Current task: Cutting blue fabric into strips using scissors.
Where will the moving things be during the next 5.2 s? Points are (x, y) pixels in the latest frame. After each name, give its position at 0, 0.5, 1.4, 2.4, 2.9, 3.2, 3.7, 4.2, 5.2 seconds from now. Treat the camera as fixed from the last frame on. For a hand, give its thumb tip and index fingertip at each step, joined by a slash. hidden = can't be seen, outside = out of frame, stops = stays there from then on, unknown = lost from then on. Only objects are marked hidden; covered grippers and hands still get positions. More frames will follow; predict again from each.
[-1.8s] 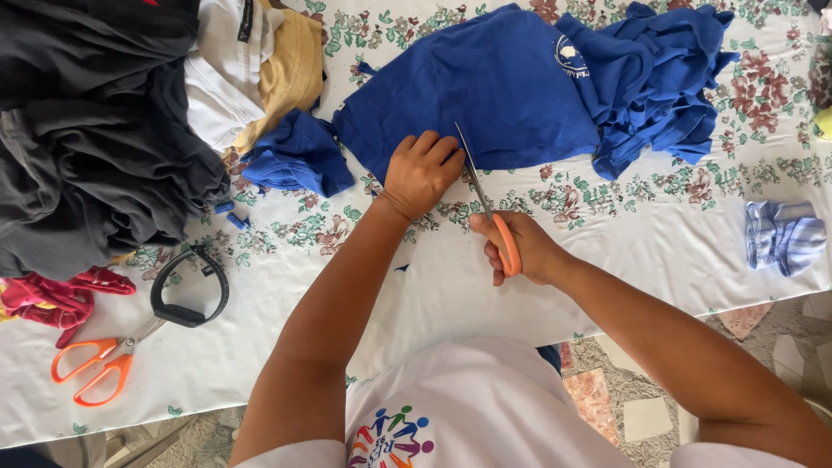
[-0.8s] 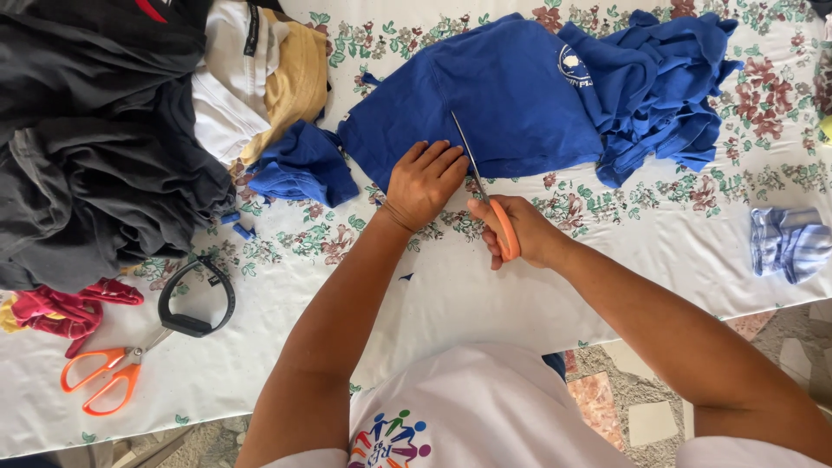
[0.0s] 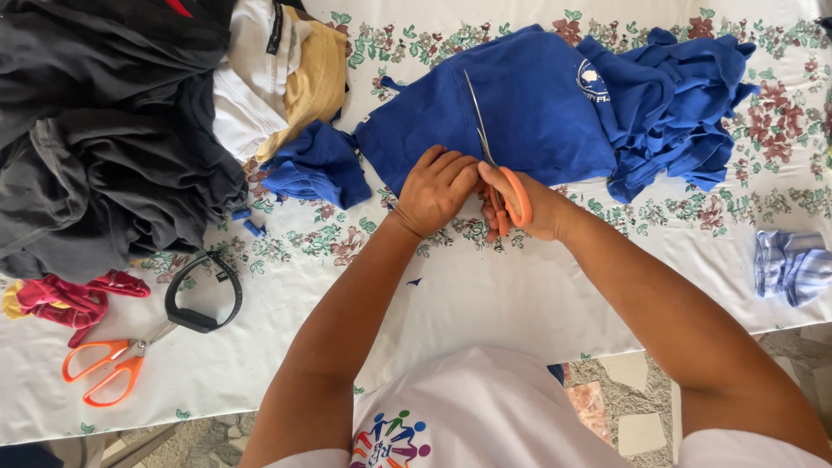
large orange-handled scissors: (491, 161) (485, 157) (480, 146) (472, 116) (467, 116) (458, 99) (512, 109) (506, 130) (592, 52)
blue fabric with white logo: (512, 110) (507, 109) (508, 107) (510, 109) (511, 106) (517, 108) (525, 106) (521, 108) (513, 137)
left hand: (472, 177)/(475, 167) (475, 178)/(472, 167) (468, 180)/(472, 170) (469, 187)/(472, 179) (476, 190)/(471, 181) (477, 192)/(470, 185) (367, 130)/(353, 100) (447, 134)/(445, 115) (446, 122)/(443, 105)
right hand: (484, 159)/(482, 204) (476, 157)/(480, 198) (468, 146)/(476, 190) (459, 117)/(476, 157) (451, 119)/(471, 150) (441, 104)/(470, 129) (500, 119)/(495, 140) (484, 174)/(512, 151) (559, 78)/(605, 52)

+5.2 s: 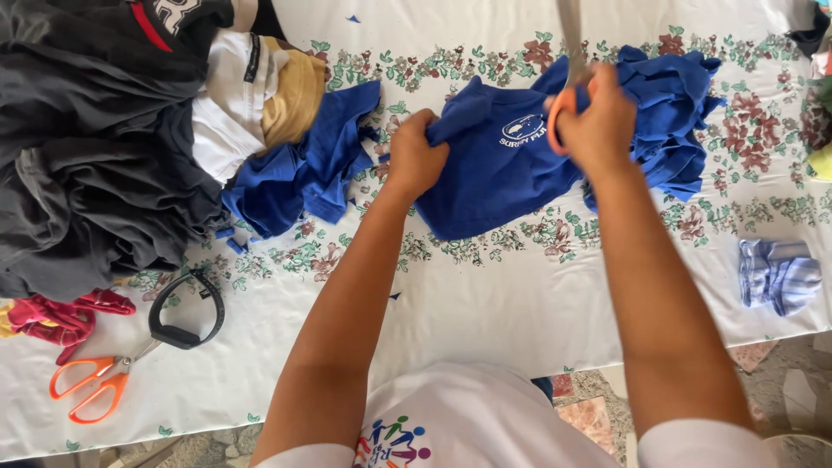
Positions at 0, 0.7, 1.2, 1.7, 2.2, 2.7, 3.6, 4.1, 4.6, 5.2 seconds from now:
large orange-handled scissors: (573, 75) (640, 81) (601, 106) (479, 159) (577, 115) (661, 91) (700, 114) (452, 97) (503, 81) (561, 63)
blue fabric with white logo: (501, 156) (495, 143) (459, 146) (442, 167) (449, 185) (536, 158) (462, 136) (512, 185) (482, 127) (491, 164)
left hand: (437, 143)/(434, 126) (438, 70)/(432, 36) (480, 201)/(489, 189) (451, 190)/(451, 179) (441, 178)/(450, 171) (421, 170)/(441, 157) (396, 140)/(382, 136) (510, 267)/(521, 262) (529, 264)/(541, 232) (462, 103)/(446, 67)
right hand: (544, 99)/(586, 76) (592, 112)/(619, 88) (566, 132)/(594, 126) (464, 189)/(472, 172) (553, 149)/(586, 130) (640, 121)/(656, 107) (662, 140)/(687, 126) (454, 120)/(473, 99) unknown

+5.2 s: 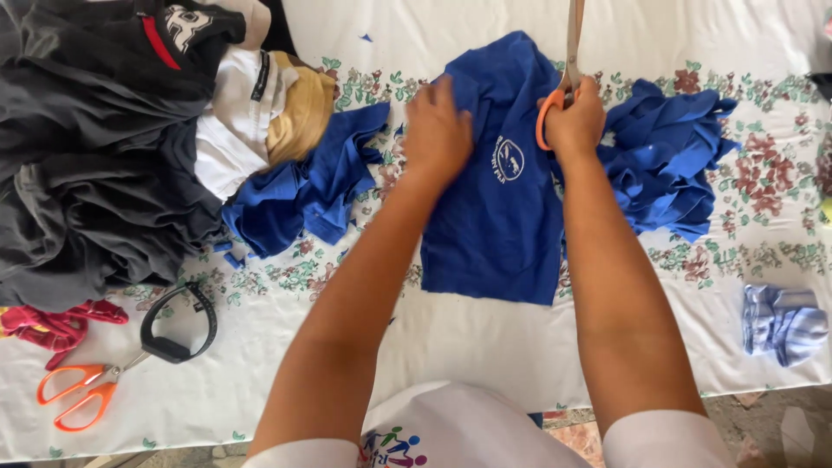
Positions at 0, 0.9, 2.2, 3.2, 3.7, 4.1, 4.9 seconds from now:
large orange-handled scissors: (569, 78) (596, 73) (577, 160) (469, 18) (450, 12) (565, 16) (560, 52)
blue fabric with white logo: (497, 175) (492, 167) (497, 162) (487, 160) (481, 155) (502, 161) (500, 148)
left hand: (468, 116)/(453, 81) (447, 46)/(425, 15) (473, 168)/(472, 120) (490, 255)/(493, 195) (485, 261)/(499, 218) (508, 213)/(505, 184) (505, 110)/(475, 53)
right hand: (540, 97)/(568, 87) (567, 81)/(598, 67) (556, 153)/(550, 149) (464, 29)/(474, 19) (438, 25)/(454, 12) (551, 32)/(569, 15) (537, 63)/(553, 54)

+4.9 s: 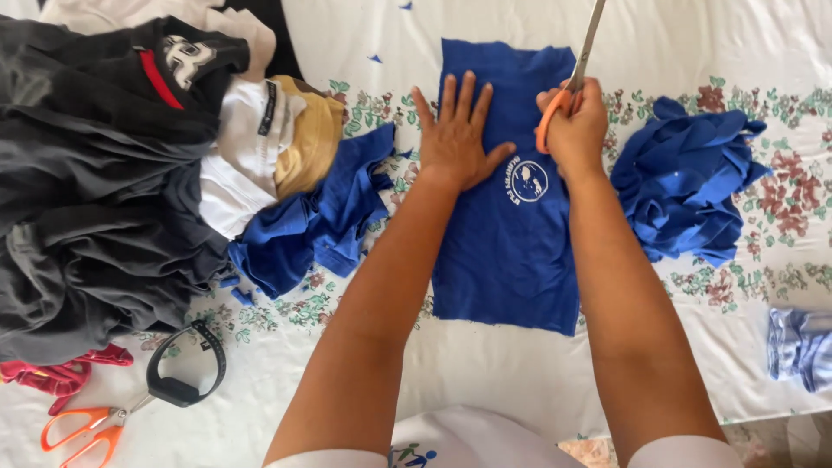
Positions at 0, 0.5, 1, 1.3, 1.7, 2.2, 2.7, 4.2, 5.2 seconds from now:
large orange-handled scissors: (573, 85) (535, 150) (512, 198) (518, 249) (502, 254) (541, 164) (544, 127) (516, 265) (520, 311)
blue fabric with white logo: (507, 185) (506, 167) (501, 166) (500, 178) (499, 168) (501, 177) (502, 160) (510, 163) (533, 160)
left hand: (514, 149)/(482, 86) (497, 216)/(475, 153) (443, 232)/(435, 235) (460, 273)/(445, 272) (469, 256)/(467, 258) (465, 268)/(464, 264) (462, 263)/(469, 262) (492, 240)/(487, 239) (498, 173)/(512, 181)
right hand: (548, 95)/(565, 87) (503, 157)/(512, 145) (488, 210)/(500, 192) (493, 256)/(504, 236) (482, 264)/(492, 249) (534, 196)/(550, 152) (538, 147)/(545, 129) (519, 271)/(510, 284) (517, 322)/(501, 327)

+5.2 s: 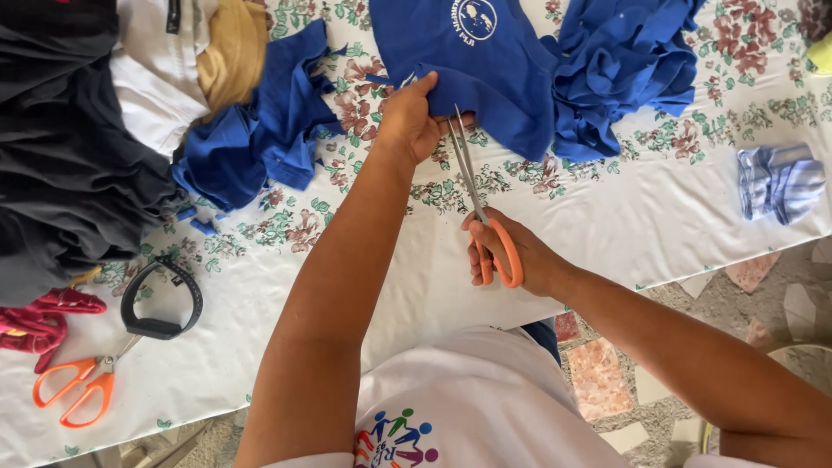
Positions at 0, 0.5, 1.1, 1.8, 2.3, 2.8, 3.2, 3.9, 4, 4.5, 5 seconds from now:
large orange-handled scissors: (478, 211) (472, 203) (470, 202) (469, 200) (468, 202) (466, 207) (465, 202) (460, 192) (458, 175) (455, 173) (445, 158)
blue fabric with white logo: (468, 52) (462, 54) (458, 61) (457, 66) (457, 68) (457, 71) (460, 71) (459, 72) (460, 71) (462, 72) (457, 67)
left hand: (434, 74)/(452, 82) (417, 98)/(437, 100) (417, 114)/(440, 117) (436, 130)/(446, 135) (435, 134)/(440, 139) (434, 137)/(441, 144) (433, 139)/(441, 140) (432, 152)/(443, 149) (432, 154)/(446, 152) (436, 157)/(450, 151) (439, 163)/(448, 161)
right hand: (477, 220)/(464, 233) (467, 213)/(456, 225) (464, 211)/(451, 222) (465, 208)/(452, 222) (460, 213)/(452, 226) (455, 218)/(468, 243) (460, 206)/(460, 231) (449, 193)/(458, 222) (449, 180)/(455, 211) (444, 174)/(449, 205) (434, 160)/(453, 188)

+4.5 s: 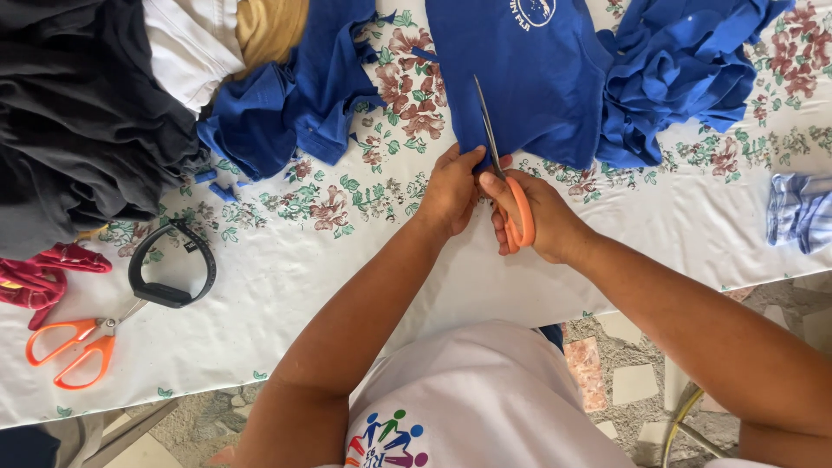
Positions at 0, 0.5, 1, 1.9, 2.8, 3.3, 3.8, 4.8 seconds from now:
large orange-handled scissors: (499, 169) (492, 152) (492, 122) (486, 99) (470, 48) (460, 45) (462, 32) outside
blue fabric with white logo: (520, 61) (517, 54) (519, 50) (522, 36) (517, 24) (510, 28) (516, 24) (525, 25)
left hand: (477, 148)/(491, 143) (479, 155)/(488, 153) (475, 153)/(486, 162) (476, 153)/(489, 168) (476, 161)/(497, 162) (474, 165)/(495, 169) (474, 164)/(496, 170) (489, 189)/(507, 195)
right hand: (489, 169)/(485, 201) (482, 153)/(493, 184) (482, 122)/(487, 156) (473, 102)/(487, 144) (455, 49)/(469, 96) (446, 43)/(459, 89) (442, 32)/(462, 77) outside/(454, 48)

